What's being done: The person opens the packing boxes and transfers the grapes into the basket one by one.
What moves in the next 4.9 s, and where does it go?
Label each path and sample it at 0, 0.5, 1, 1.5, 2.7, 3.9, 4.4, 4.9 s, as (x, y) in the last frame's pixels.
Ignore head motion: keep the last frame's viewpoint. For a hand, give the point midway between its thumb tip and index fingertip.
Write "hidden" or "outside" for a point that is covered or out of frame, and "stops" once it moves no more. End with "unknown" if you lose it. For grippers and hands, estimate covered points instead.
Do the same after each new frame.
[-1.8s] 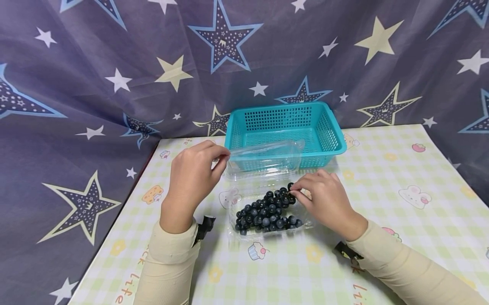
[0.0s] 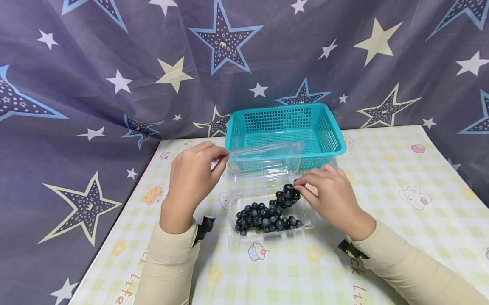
small bunch of black grapes: (287, 196) (289, 194) (291, 193) (293, 192) (295, 188) (300, 181) (307, 173) (311, 170)
right hand: (289, 185) (290, 183) (292, 182) (293, 181) (297, 177) (305, 168) (313, 161) (319, 157)

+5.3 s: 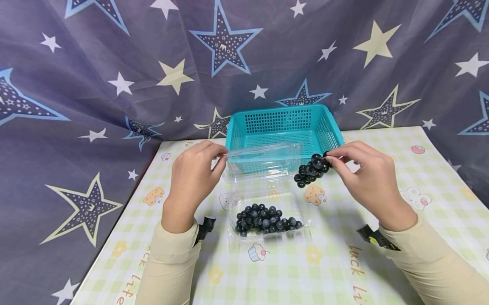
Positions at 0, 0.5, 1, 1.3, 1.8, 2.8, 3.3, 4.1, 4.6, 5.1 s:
small bunch of black grapes: (313, 169) (316, 166) (319, 162) (320, 160) (322, 152) (321, 144) stops
right hand: (321, 156) (326, 152) (329, 149) (331, 147) (333, 141) (333, 132) (332, 132) (338, 130) (335, 131) (331, 134)

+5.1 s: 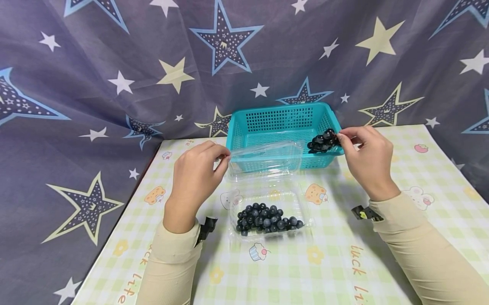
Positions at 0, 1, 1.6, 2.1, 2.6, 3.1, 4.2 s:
right hand: (333, 133) (327, 137) (328, 138) (329, 139) stops

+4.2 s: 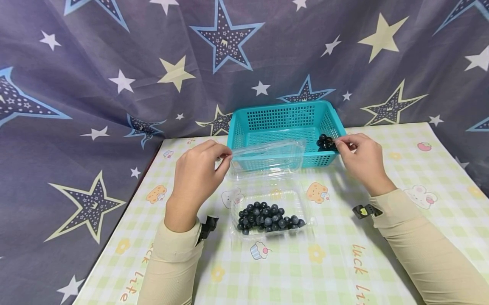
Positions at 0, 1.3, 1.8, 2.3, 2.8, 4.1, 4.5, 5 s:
right hand: (329, 140) (330, 141) (329, 142) (327, 142) (327, 142) (307, 159) (298, 174) (293, 187)

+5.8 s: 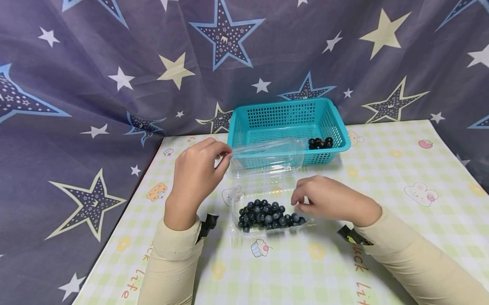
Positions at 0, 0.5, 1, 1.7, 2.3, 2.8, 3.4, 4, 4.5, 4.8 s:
right hand: (288, 206) (288, 212) (290, 214) (292, 213) (287, 217) (288, 213) (290, 215) (292, 218) (291, 215) (291, 214)

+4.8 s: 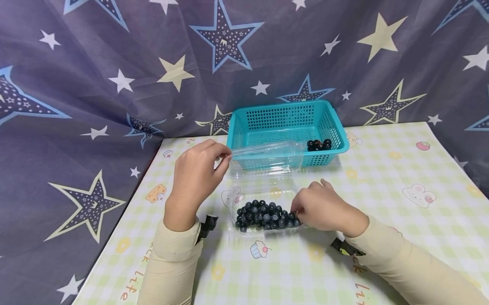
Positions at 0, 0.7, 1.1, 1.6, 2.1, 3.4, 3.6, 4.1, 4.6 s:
large bunch of dark blue grapes: (266, 216) (266, 214) (265, 213) (265, 211) (267, 209) (279, 205) (282, 202) (288, 198) (291, 195)
right hand: (290, 215) (293, 208) (284, 205) (282, 202) (281, 200) (287, 188) (288, 186) (292, 182) (295, 178)

